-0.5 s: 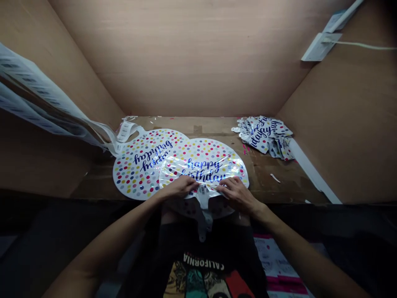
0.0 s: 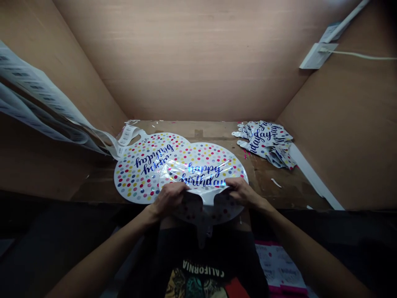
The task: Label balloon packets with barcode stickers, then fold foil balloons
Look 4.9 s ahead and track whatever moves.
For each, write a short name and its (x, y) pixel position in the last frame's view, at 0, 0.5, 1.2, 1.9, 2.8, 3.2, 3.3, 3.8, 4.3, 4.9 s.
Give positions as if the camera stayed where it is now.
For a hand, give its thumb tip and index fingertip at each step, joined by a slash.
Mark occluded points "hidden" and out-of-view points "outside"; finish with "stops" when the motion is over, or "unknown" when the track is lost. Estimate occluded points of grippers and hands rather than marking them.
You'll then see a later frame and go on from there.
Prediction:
polka-dot happy birthday foil balloon: (202, 180) (199, 172) (203, 170) (218, 179) (213, 189) (217, 186) (219, 187) (227, 193) (222, 200) (224, 213)
right hand: (225, 191)/(234, 192) (224, 161)/(232, 169) (237, 164)/(237, 170) (256, 178)/(260, 181) (236, 204)/(232, 205) (234, 186)/(237, 189) (238, 185)/(241, 187) (234, 187)/(230, 185) (233, 192)/(227, 184) (231, 196)/(229, 198)

